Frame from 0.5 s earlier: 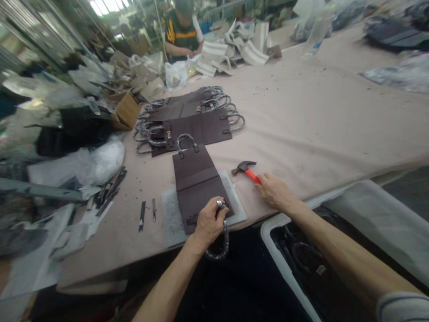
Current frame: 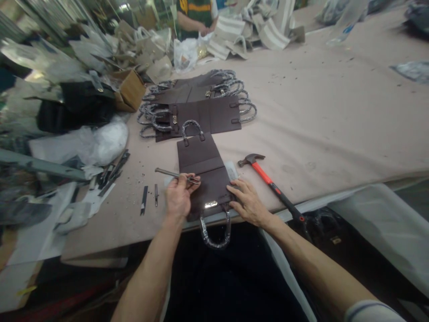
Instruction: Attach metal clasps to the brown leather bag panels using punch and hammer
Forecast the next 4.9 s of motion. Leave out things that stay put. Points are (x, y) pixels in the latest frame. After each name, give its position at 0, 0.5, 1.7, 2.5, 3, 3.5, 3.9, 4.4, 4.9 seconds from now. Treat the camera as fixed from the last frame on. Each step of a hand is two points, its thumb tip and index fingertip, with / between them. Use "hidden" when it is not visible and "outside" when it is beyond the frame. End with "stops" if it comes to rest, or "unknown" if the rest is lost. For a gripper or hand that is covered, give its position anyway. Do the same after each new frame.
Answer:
two-pronged metal punch: (176, 175) (118, 206) (124, 212) stops
flat dark metal punch: (144, 199) (144, 199) (144, 199) (144, 199) (138, 199) (135, 198) (158, 196) (189, 202) (194, 202)
left hand: (185, 174)/(189, 178) (122, 213)/(121, 221) (186, 216)/(198, 217) (153, 196)/(153, 197) (146, 196)/(142, 198) (145, 204)/(139, 205) (170, 199)/(167, 192) (199, 205)/(198, 202) (201, 205)/(201, 202)
right hand: (231, 203)/(226, 189) (231, 202)/(227, 191) (232, 206)/(228, 208) (211, 205)/(206, 200) (210, 202)/(208, 201) (210, 208)/(207, 207) (216, 210)/(210, 212) (218, 200)/(213, 204) (225, 192)/(220, 195)

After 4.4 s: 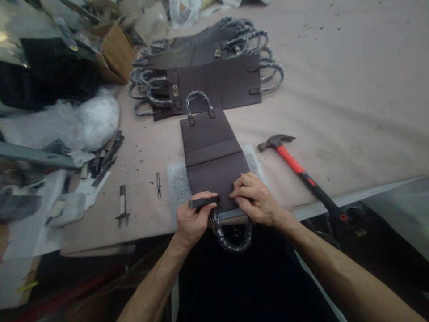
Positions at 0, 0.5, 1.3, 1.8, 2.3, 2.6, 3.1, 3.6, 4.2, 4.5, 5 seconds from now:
red and black claw hammer: (301, 173) (301, 173) (301, 173) (301, 170) (310, 182) (293, 237) (311, 200) (292, 172) stops
flat dark metal punch: (203, 202) (212, 203) (222, 205) (223, 210) (215, 211) (215, 208) (214, 211) (220, 218) (218, 205) (219, 206) (218, 196)
left hand: (213, 202)/(212, 197) (216, 202)/(215, 198) (219, 200)/(220, 197) (220, 200)/(224, 196) (221, 198)/(225, 194) (221, 198)/(225, 194) (221, 200)/(224, 196) (223, 202)/(224, 199) (220, 200)/(222, 197) (222, 203)/(225, 201) (219, 198)/(222, 194)
right hand: (238, 196)/(231, 200) (246, 186)/(240, 189) (245, 186)/(239, 190) (293, 178)/(293, 170) (302, 187)/(301, 194) (307, 243)/(328, 254) (302, 208)/(317, 221) (260, 189)/(255, 179) (239, 205)/(233, 206) stops

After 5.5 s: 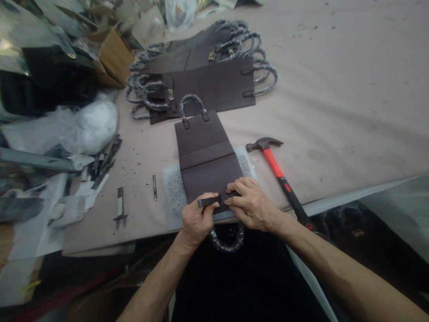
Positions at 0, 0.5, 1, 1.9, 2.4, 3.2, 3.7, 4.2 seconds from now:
red and black claw hammer: (279, 175) (279, 175) (286, 187) hidden hidden (289, 170) stops
flat dark metal punch: (209, 201) (216, 199) (216, 198) (218, 196) (173, 195) (119, 194) (123, 201) (123, 201)
thin round metal punch: (155, 187) (155, 187) (155, 187) (155, 187) (155, 187) (155, 187) (155, 187) (142, 190)
right hand: (231, 205)/(224, 205) (257, 185)/(253, 178) (278, 185)/(280, 192) unknown

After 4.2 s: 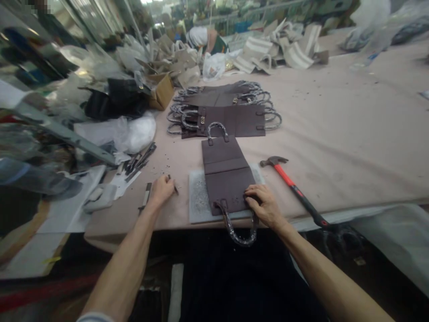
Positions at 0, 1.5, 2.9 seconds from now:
red and black claw hammer: (292, 184) (292, 184) (283, 202)
thin round metal punch: (173, 185) (236, 191) (237, 196)
left hand: (175, 181)/(175, 186) (233, 192)/(234, 193) (238, 197)/(242, 197)
right hand: (249, 197)/(246, 196) (251, 198)/(248, 198) (287, 202)/(298, 213)

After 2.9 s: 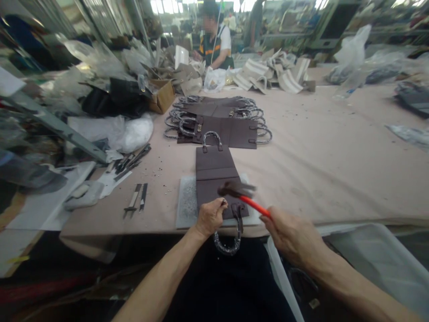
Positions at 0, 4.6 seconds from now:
red and black claw hammer: (263, 212) (282, 205)
thin round metal punch: (223, 204) (169, 178)
right hand: (266, 212)/(276, 222) (237, 184)/(233, 181)

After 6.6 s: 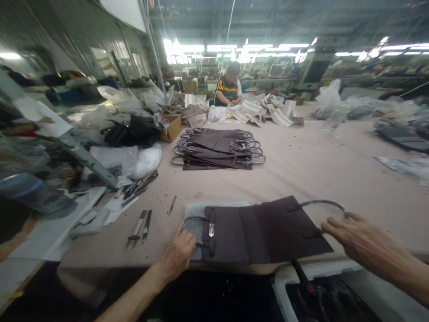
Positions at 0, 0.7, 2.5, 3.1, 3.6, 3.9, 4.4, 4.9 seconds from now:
brown leather bag panel with handles: (258, 233) (225, 202) stops
two-pronged metal punch: (137, 228) (137, 228) (131, 223) (182, 220) (199, 227) (199, 231) stops
left hand: (192, 246)/(196, 247) (241, 275)/(251, 268) (142, 227)/(134, 233) (193, 224)/(189, 219) (210, 230)/(208, 226) (210, 232)/(209, 229) stops

